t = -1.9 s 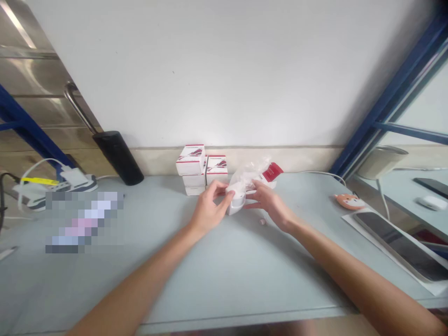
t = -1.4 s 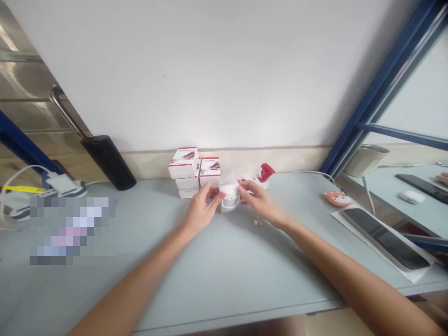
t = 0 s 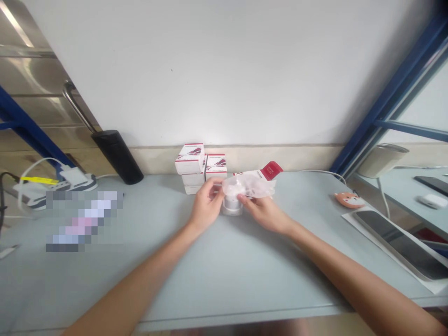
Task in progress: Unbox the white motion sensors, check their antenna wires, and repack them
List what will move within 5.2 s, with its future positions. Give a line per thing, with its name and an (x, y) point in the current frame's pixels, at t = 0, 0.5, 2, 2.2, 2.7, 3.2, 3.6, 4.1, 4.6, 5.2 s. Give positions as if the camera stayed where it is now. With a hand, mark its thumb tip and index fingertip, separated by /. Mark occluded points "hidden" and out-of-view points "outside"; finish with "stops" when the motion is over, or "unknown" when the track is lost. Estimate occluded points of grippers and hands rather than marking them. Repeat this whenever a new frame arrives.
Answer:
white motion sensor: (233, 201) (234, 200) (235, 199) (236, 200) (239, 199) (228, 184) stops
clear plastic bag: (248, 186) (237, 181) (237, 191) (237, 195) (239, 196) (232, 185) (233, 181) (231, 183) stops
left hand: (228, 187)/(227, 186) (225, 190)/(227, 191) (238, 205)/(240, 191) (239, 214)/(241, 195) (246, 210)/(240, 190) (225, 176)/(225, 170) (227, 179)/(223, 167) (230, 182)/(221, 172) (234, 185)/(218, 177) (226, 168)/(218, 165)
right hand: (240, 195)/(234, 193) (241, 194)/(240, 192) (240, 212)/(242, 206) (240, 214)/(240, 207) (242, 220)/(242, 211) (251, 189)/(252, 195) (252, 182)/(255, 186) (247, 181)/(254, 186) (247, 189)/(252, 165) (246, 194)/(235, 172)

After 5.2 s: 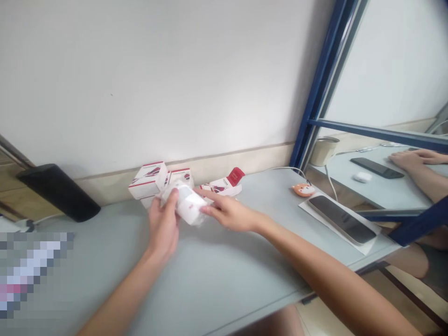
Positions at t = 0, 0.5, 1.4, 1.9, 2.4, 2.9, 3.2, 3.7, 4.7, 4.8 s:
white motion sensor: (185, 202) (196, 194) (203, 210) (204, 212) (200, 206) (195, 210) (204, 195) (202, 202) (213, 170) (233, 152)
clear plastic bag: (186, 203) (196, 194) (204, 205) (205, 210) (201, 204) (195, 210) (204, 196) (202, 202) (212, 170) (232, 151)
left hand: (180, 187)/(176, 184) (186, 190)/(183, 186) (208, 218)/(202, 190) (200, 219)/(209, 196) (205, 211)/(204, 197) (175, 200)/(198, 192) (191, 208)/(198, 197) (195, 213)/(197, 194) unknown
right hand: (202, 210)/(192, 189) (208, 192)/(208, 187) (209, 194)/(209, 193) (208, 200)/(211, 203) (210, 192)/(213, 199) (211, 190)/(218, 201) (219, 182)/(223, 193) (212, 192)/(217, 200) (226, 177)/(218, 161) (242, 158)/(238, 145)

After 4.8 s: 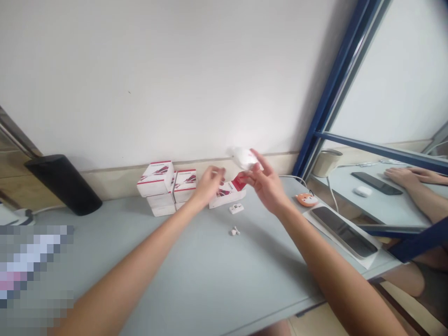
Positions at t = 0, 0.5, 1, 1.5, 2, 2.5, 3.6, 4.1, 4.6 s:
white motion sensor: (244, 158) (255, 156) (209, 195) (199, 196) hidden hidden hidden (190, 228) (189, 225)
clear plastic bag: (243, 157) (253, 154) (208, 193) (199, 193) hidden hidden hidden hidden hidden
white and red sensor box: (227, 193) (220, 207) (187, 249) (180, 240) (185, 247) (185, 223) (190, 221) (180, 223) (183, 224)
small packet of screws: (234, 231) (234, 231) (234, 231) (234, 231) (235, 232) (235, 232) (201, 216) hidden hidden
left hand: (224, 172)/(224, 174) (217, 183)/(229, 190) (190, 216)/(210, 213) (182, 208)/(203, 216) (188, 221)/(203, 212) (176, 207)/(190, 202) (205, 239)/(201, 226) (202, 239)/(188, 222) (201, 233)/(182, 226)
right hand: (254, 164)/(249, 151) (253, 168)/(259, 152) (214, 214)/(217, 194) (212, 214)/(209, 208) (212, 218)/(209, 222) (234, 237)/(231, 232) (198, 219)/(207, 226) (193, 219)/(204, 208) (202, 222)/(202, 207)

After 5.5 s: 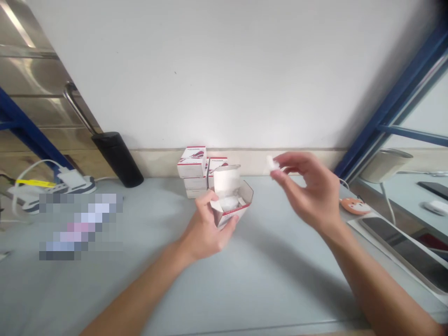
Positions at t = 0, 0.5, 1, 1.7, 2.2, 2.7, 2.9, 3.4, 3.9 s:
white and red sensor box: (232, 203) (234, 204) (226, 202) (235, 209) (234, 210) (233, 207) (224, 194) (234, 167) (213, 159)
small white mounting bracket: (272, 165) (232, 207) hidden hidden hidden hidden hidden hidden hidden
left hand: (233, 220)/(217, 204) (238, 225)/(232, 219) (233, 218)/(236, 191) (238, 214)/(236, 197) (238, 209)/(220, 188) (231, 204)/(221, 191) (213, 187)/(199, 185) (187, 176)/(180, 160) (185, 177)/(182, 159)
right hand: (272, 171)/(272, 162) (242, 210)/(236, 215) (241, 210)/(232, 194) (244, 193)/(248, 168) (246, 193)/(244, 190) (241, 203)/(237, 190) (229, 222)/(232, 180) (247, 179)/(240, 160) (221, 176)/(209, 160)

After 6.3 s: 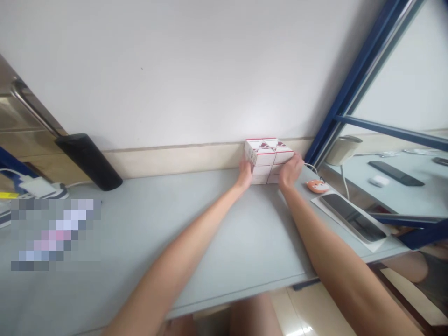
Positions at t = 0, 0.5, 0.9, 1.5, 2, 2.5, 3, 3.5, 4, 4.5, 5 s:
white and red sensor box: (260, 152) (255, 152) (209, 166) (201, 189) (213, 212) (205, 202) (206, 201) (197, 197) (201, 194) (202, 194) (200, 187)
small packet of screws: hidden hidden hidden hidden hidden hidden hidden hidden hidden (210, 195) (229, 182)
small white mounting bracket: hidden hidden hidden hidden hidden hidden hidden (201, 201) (205, 193) (203, 191) (202, 189)
left hand: (250, 160)/(246, 152) (216, 201)/(218, 189) (205, 190)/(205, 184) (204, 202)/(195, 178) (204, 216)/(220, 209) (207, 205)/(213, 195) (207, 205)/(213, 194) (205, 202)/(199, 194) (200, 198)/(202, 198) (200, 200)/(207, 196) (198, 195)/(198, 186)
right hand: (301, 156)/(291, 153) (251, 161)/(247, 151) (218, 180)/(219, 176) (211, 188)/(206, 180) (206, 186)/(206, 191) (214, 187)/(209, 177) (227, 184)/(216, 190) (216, 194)/(206, 192) (215, 200)/(210, 190) (216, 199)/(214, 194) (230, 182)/(233, 183)

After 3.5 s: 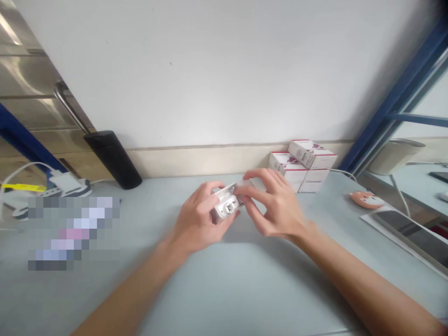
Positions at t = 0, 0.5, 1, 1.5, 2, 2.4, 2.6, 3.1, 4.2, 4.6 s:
white and red sensor box: (226, 203) (230, 198) (231, 199) (226, 190) stops
small packet of screws: hidden hidden (242, 201) (260, 186) (298, 164) (293, 162) (296, 157) (296, 157) hidden hidden
small white mounting bracket: (228, 207) (233, 198) (230, 195) (227, 193) (226, 192) (227, 195) (229, 196) (229, 196) (294, 162) hidden
left hand: (232, 209)/(227, 198) (226, 204)/(230, 203) (225, 206)/(236, 201) (222, 200)/(224, 189) (221, 198)/(224, 188) (222, 199)/(225, 191) (224, 200)/(227, 192) (221, 199)/(226, 190) (221, 199)/(228, 187) (223, 200)/(222, 190)
right hand: (247, 200)/(235, 196) (244, 207)/(239, 194) (245, 206)/(242, 200) (257, 187)/(260, 188) (291, 160)/(289, 160) (287, 163)/(280, 160) (251, 185)/(242, 181) (234, 201)/(230, 192) (292, 160)/(288, 157) (278, 166)/(269, 163)

